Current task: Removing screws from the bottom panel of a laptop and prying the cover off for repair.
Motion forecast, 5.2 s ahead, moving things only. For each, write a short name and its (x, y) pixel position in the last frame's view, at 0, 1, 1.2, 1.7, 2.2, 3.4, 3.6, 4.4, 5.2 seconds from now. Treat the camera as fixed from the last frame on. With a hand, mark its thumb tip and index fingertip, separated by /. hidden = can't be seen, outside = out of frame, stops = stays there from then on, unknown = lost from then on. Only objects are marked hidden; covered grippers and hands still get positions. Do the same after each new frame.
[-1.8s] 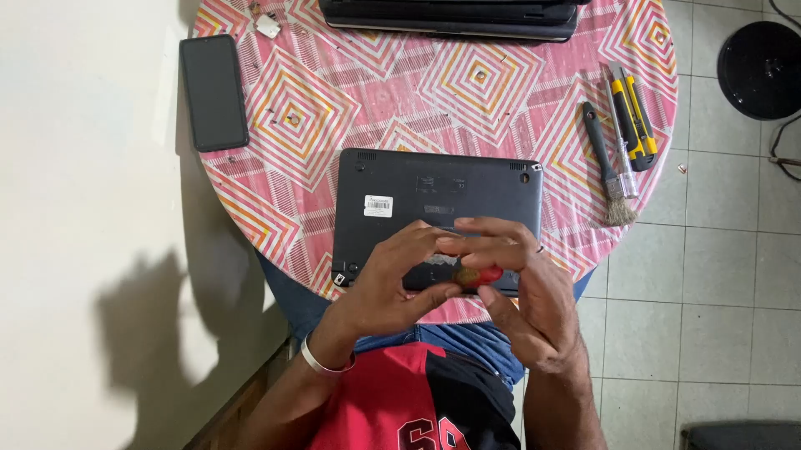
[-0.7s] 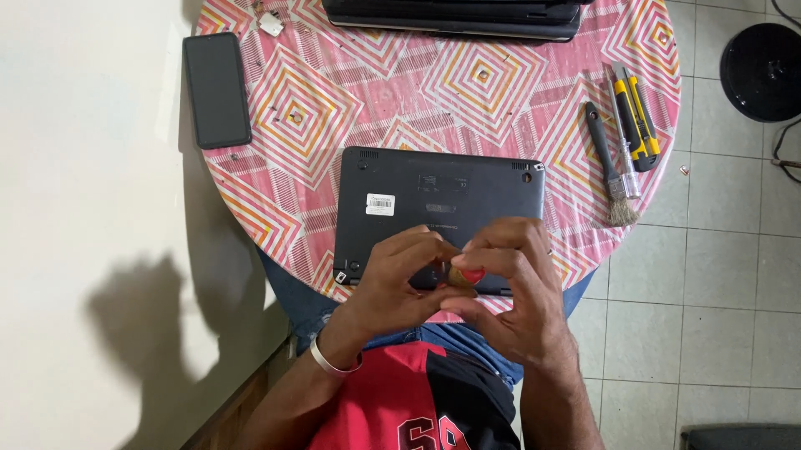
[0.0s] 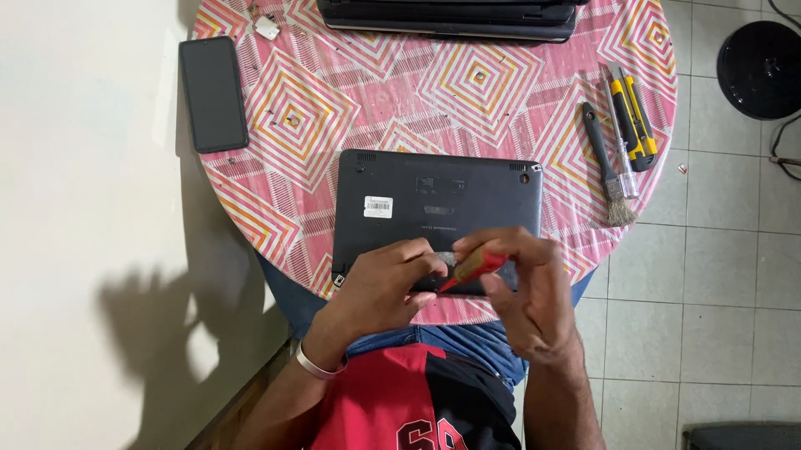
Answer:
red-handled screwdriver: (473, 266) (529, 244) (521, 241) (522, 241) (516, 244) (518, 235) (522, 234) (312, 268) (309, 274)
left hand: (436, 291)/(440, 274) (447, 296)/(434, 280) (437, 292)/(434, 284) (432, 297)/(436, 302) (340, 191)/(340, 204) (324, 271)/(326, 238) (334, 292)/(328, 248) (305, 278)/(322, 278) (309, 279)/(324, 279)
right hand: (486, 275)/(490, 245) (568, 215)/(578, 199) (560, 212)/(573, 197) (558, 214)/(571, 200) (551, 215)/(563, 202) (557, 212)/(568, 202) (543, 211)/(564, 199) (315, 280)/(302, 248) (296, 294)/(280, 263)

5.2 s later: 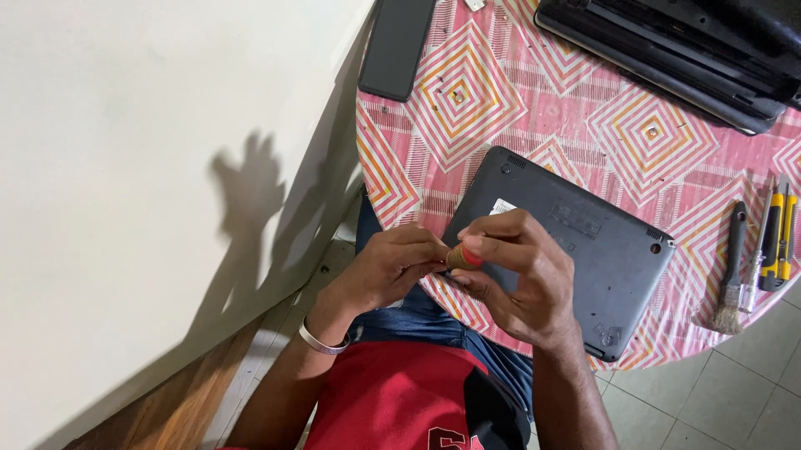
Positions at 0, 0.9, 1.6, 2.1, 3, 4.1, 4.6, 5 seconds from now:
red-handled screwdriver: (461, 257) (459, 276) (459, 263) (459, 254) (460, 248) (468, 267) (466, 253) (464, 247)
left hand: (441, 259)/(455, 265) (461, 270)/(454, 265) (451, 293)/(415, 291) (473, 275)/(464, 233) (466, 283)/(484, 224) (473, 281)/(479, 241) (467, 273)/(481, 247) (482, 269)/(443, 244)
right hand: (455, 274)/(468, 240) (461, 275)/(446, 283) (430, 327)/(453, 331) (430, 265)/(455, 253) (467, 258)/(463, 239) (474, 288)/(479, 274) (448, 268)/(472, 243) (449, 295)/(477, 254)

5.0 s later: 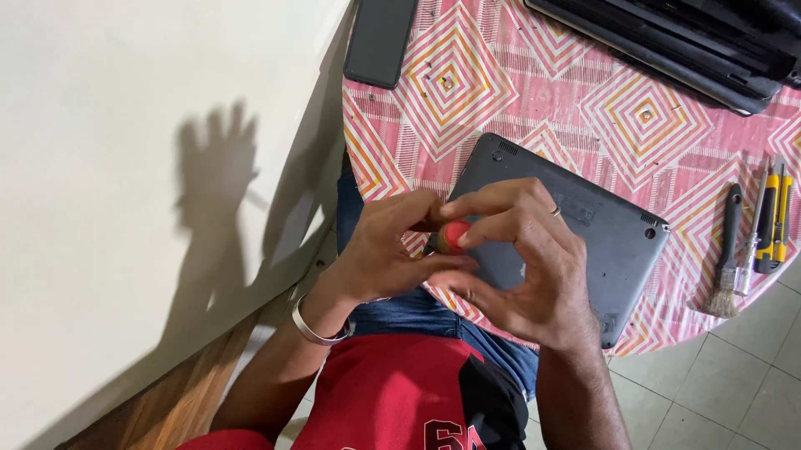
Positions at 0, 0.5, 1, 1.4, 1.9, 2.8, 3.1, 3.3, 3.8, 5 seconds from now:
red-handled screwdriver: (451, 238) (456, 231) (461, 242) (470, 235) (465, 243) (463, 248) (465, 243) (464, 245) (470, 239) (459, 249)
left hand: (470, 260)/(430, 235) (478, 248)/(450, 226) (484, 254)/(459, 232) (468, 260)/(457, 227) (472, 270)/(456, 231) (483, 267)/(472, 240) (484, 265)/(477, 224) (469, 263)/(471, 231) (479, 255)/(449, 238) (473, 267)/(458, 251)
right hand: (434, 287)/(462, 244) (454, 235)/(465, 233) (472, 243)/(462, 228) (441, 265)/(469, 200) (444, 264)/(464, 216) (486, 249)/(455, 237) (468, 250)/(462, 223) (469, 275)/(461, 218) (444, 267)/(467, 211) (472, 261)/(454, 237)

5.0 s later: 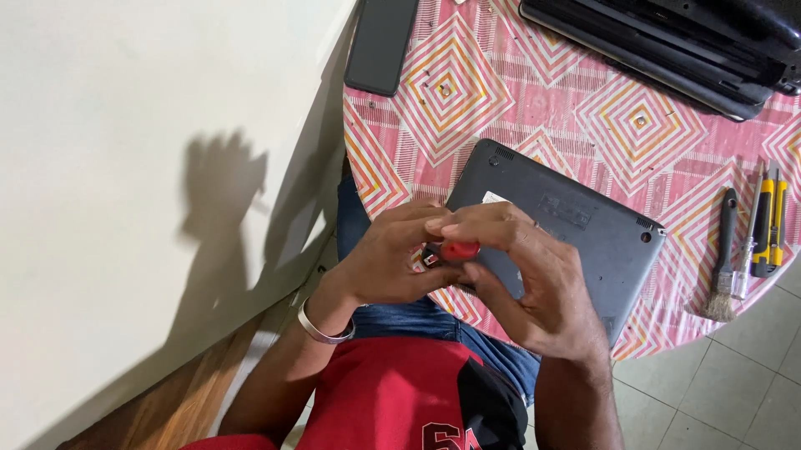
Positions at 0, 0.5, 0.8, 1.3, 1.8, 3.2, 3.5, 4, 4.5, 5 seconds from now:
red-handled screwdriver: (456, 250) (470, 248) (470, 244) (559, 215) (623, 180) (525, 112) (521, 119) (527, 118) (535, 125) (516, 126)
left hand: (470, 268)/(455, 252) (461, 269)/(466, 232) (469, 267)/(453, 240) (456, 224)/(457, 204) (440, 250)/(448, 230) (491, 153)/(490, 147) (490, 148)/(497, 144) (504, 138)/(524, 120) (531, 152)/(536, 118) (521, 147)/(519, 122)
right hand: (467, 260)/(450, 237) (462, 274)/(454, 224) (494, 250)/(471, 223) (569, 231)/(611, 184) (624, 176)/(694, 155) (509, 99)/(521, 51) (521, 112)/(505, 94) (562, 102)/(509, 69) (518, 120)/(535, 64) (534, 114)/(508, 104)

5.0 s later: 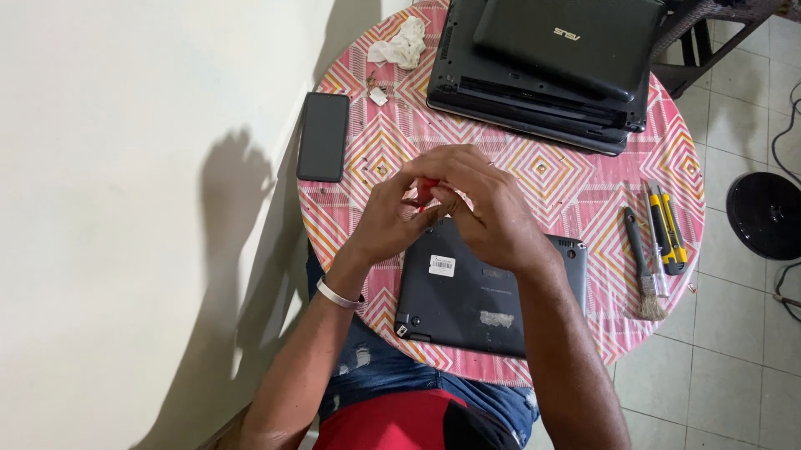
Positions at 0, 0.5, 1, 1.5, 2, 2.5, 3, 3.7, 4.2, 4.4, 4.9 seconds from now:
red-handled screwdriver: (425, 191) (425, 185) (421, 188) (421, 178) (425, 169) (477, 165) (504, 232) (479, 257) stops
left hand: (441, 205)/(434, 187) (438, 198)/(440, 167) (436, 219)/(415, 178) (432, 224)/(407, 211) (432, 225)/(409, 205) (432, 226)/(416, 208) (424, 232)/(439, 220) (450, 268)/(466, 264) (458, 272)/(465, 268) (460, 274)/(464, 269) (464, 275)/(459, 266)
right hand: (426, 183)/(407, 179) (424, 177)/(409, 167) (423, 171)/(410, 170) (411, 169)/(416, 161) (431, 157)/(411, 148) (485, 173)/(490, 131) (515, 228)/(523, 198) (495, 259)/(495, 243) (481, 253)/(483, 237) (505, 244)/(483, 253) (465, 257)/(473, 244)

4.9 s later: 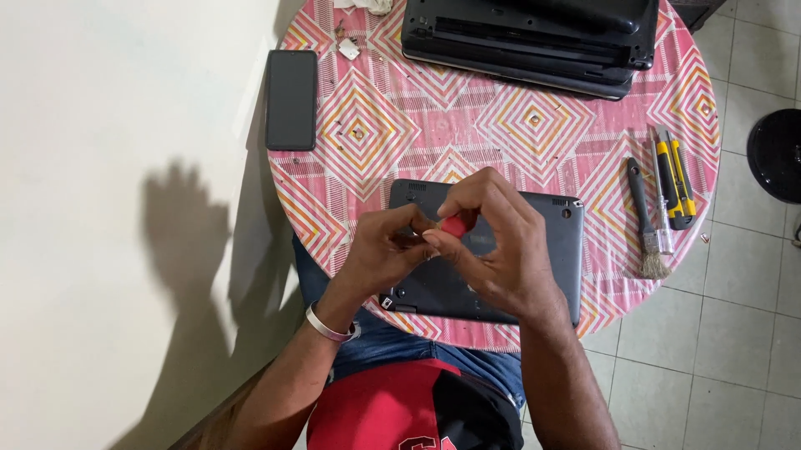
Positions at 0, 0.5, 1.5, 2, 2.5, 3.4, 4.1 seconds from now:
red-handled screwdriver: (448, 228) (438, 214) (452, 219) (465, 220) (450, 240) hidden (454, 227)
left hand: (443, 246)/(436, 237) (443, 249)/(418, 224) (465, 232)/(427, 226) (473, 236)/(440, 225) (475, 250)/(472, 223) (455, 245)/(456, 239) (478, 234)/(440, 221)
right hand: (430, 231)/(439, 215) (427, 242)/(444, 204) (429, 226)/(438, 201) (439, 223)/(452, 206) (456, 228)/(442, 221) (457, 243)/(441, 253) (459, 230)/(456, 209)

